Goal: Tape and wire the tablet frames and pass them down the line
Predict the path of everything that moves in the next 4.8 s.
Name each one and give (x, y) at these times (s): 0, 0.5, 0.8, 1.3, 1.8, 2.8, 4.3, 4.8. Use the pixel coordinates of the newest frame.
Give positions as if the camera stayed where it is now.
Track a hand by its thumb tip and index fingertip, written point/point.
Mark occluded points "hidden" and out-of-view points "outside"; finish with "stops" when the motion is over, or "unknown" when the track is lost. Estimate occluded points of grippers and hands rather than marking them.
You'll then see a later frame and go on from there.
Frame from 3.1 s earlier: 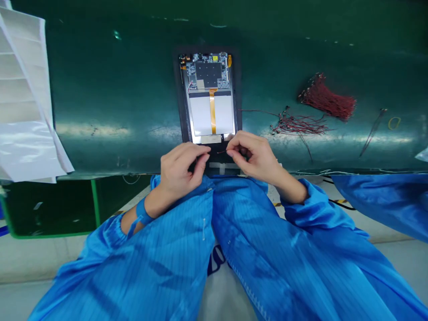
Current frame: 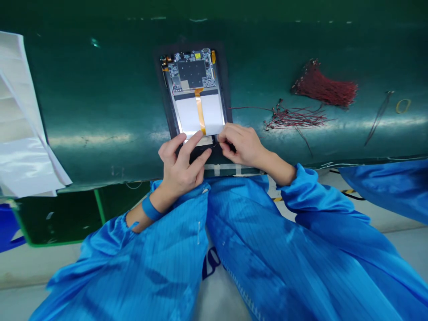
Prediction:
thin red and black wire: (216, 143) (216, 144) (214, 152) (211, 151) (212, 145) (215, 142) hidden hidden
left hand: (203, 162)/(212, 152) (202, 158)/(208, 146) (211, 155)/(209, 156) (210, 156)/(209, 155) (206, 153)/(205, 150) (207, 155)/(215, 148) (162, 75)/(160, 72) (175, 71)/(168, 79)
right hand: (223, 142)/(222, 145) (224, 143)/(222, 147) (219, 154)/(217, 157) (217, 153)/(215, 157) (219, 145)/(220, 152) (218, 144)/(216, 147) (212, 91)/(211, 94) (229, 104)/(225, 109)

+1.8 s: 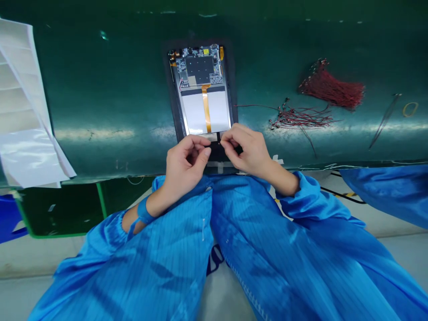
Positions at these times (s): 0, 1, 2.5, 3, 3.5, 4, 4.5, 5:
open tablet frame in black tray: (202, 95) (202, 95) (202, 95) (202, 95) (202, 95) (202, 95) (206, 102) (207, 26)
left hand: (211, 150)/(209, 146) (211, 152)/(220, 145) (169, 70)/(167, 67) (183, 67)/(175, 75) (102, 53)/(78, 34) (120, 89)/(121, 88) (179, 134)/(179, 116) (173, 84)/(173, 59)
right hand: (224, 142)/(224, 148) (223, 141)/(220, 144) (219, 88)/(218, 90) (235, 101)/(231, 106) (233, 135)/(227, 138) (255, 127)/(250, 130) (245, 140)/(234, 137) (294, 99)/(286, 91)

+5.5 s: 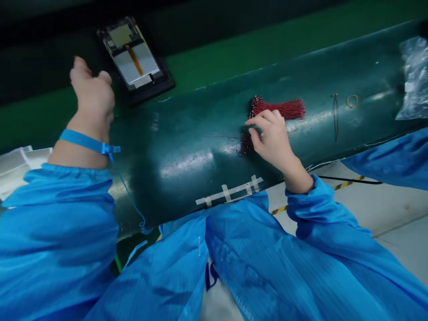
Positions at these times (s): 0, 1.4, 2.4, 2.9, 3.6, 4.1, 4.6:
open tablet frame in black tray: outside outside outside outside (148, 171) (157, 174) (157, 174)
thin red and black wire: hidden hidden hidden hidden hidden (168, 185) (169, 198)
left hand: (103, 80)/(73, 58) (157, 178)/(157, 181) (3, 112)/outside (86, 187)/(77, 196) (111, 184)/(109, 184) (155, 200)/(157, 194) (166, 201)/(166, 201)
right hand: (249, 130)/(242, 128) (167, 187)/(155, 181) (165, 167)/(163, 173) (159, 154)/(166, 160) (181, 181)/(185, 187) (176, 184)/(178, 188) (172, 197)/(176, 200)

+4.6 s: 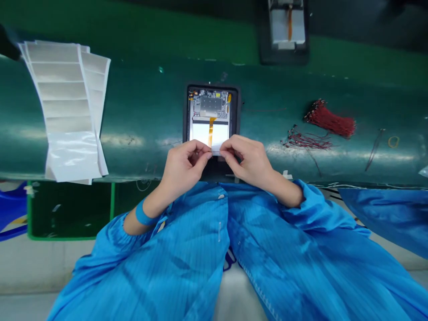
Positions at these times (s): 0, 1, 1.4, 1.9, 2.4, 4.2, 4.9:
thin red and black wire: (216, 152) (214, 159) (217, 160) (223, 159) hidden hidden hidden
sheet of grey tape strips: (66, 111) (66, 111) (66, 111) (66, 111) (55, 111) (62, 189) (89, 181)
left hand: (211, 154)/(209, 155) (203, 172)/(207, 167) (204, 173)/(215, 165) (210, 173)/(219, 166) (96, 152)/(60, 157) unknown
right hand: (223, 151)/(222, 157) (224, 164)/(223, 167) (223, 164)/(223, 166) (230, 158)/(229, 160) (235, 145)/(232, 139) (122, 168)/(121, 154) (141, 159)/(116, 157)

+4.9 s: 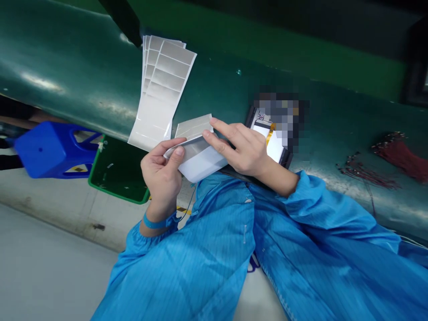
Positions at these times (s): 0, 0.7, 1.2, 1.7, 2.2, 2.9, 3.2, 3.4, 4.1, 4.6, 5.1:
sheet of grey tape strips: (198, 148) (198, 143) (155, 86) (168, 105) stops
grey tape strip: hidden (205, 138) (269, 120) (256, 161) (253, 160) (252, 160) (254, 161) (254, 159) (254, 160) (255, 160) hidden
left hand: (186, 146)/(183, 140) (184, 142)/(189, 135) (148, 90)/(136, 66) (222, 154)/(228, 141) (236, 165)/(249, 157) (240, 166)/(251, 159) (240, 166)/(251, 159) (253, 171)/(263, 162) (240, 161)/(246, 157) (249, 157)/(248, 158) (263, 160)/(259, 162)
right hand: (216, 143)/(198, 135) (217, 137)/(213, 139) (275, 115)/(277, 124) (261, 159)/(261, 165) (258, 158)/(258, 163) (258, 160)/(257, 162) (265, 158)/(264, 158) (274, 160)/(270, 160) (272, 166)/(259, 161) (271, 167)/(259, 161) (277, 164)/(268, 163)

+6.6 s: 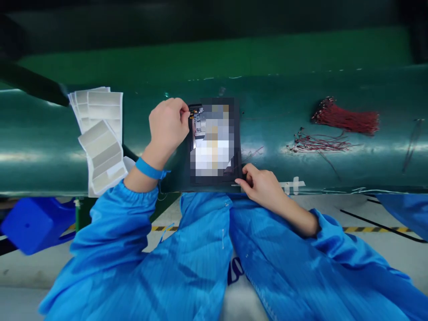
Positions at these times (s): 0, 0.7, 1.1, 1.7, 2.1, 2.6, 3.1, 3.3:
open tablet frame in black tray: (214, 143) (214, 143) (214, 143) (214, 143) (213, 140) (218, 102) (228, 26) (228, 26)
grey tape strip: hidden (210, 171) (209, 171) (208, 170) (208, 169) (217, 116) (228, 49) (228, 49)
left hand: (183, 116)/(186, 115) (189, 113)/(187, 112) (155, 94)/(151, 91) (166, 143)/(167, 143) (191, 168)/(185, 167) (179, 124)/(170, 112) (187, 53)/(185, 30) (215, 99)/(218, 90)
right hand: (238, 179)/(242, 175) (237, 180)/(241, 176) (237, 181)/(241, 177) (256, 151)/(255, 150) (275, 128)/(274, 129) (283, 148)/(284, 150) (273, 145)/(273, 145) (268, 145)/(266, 148)

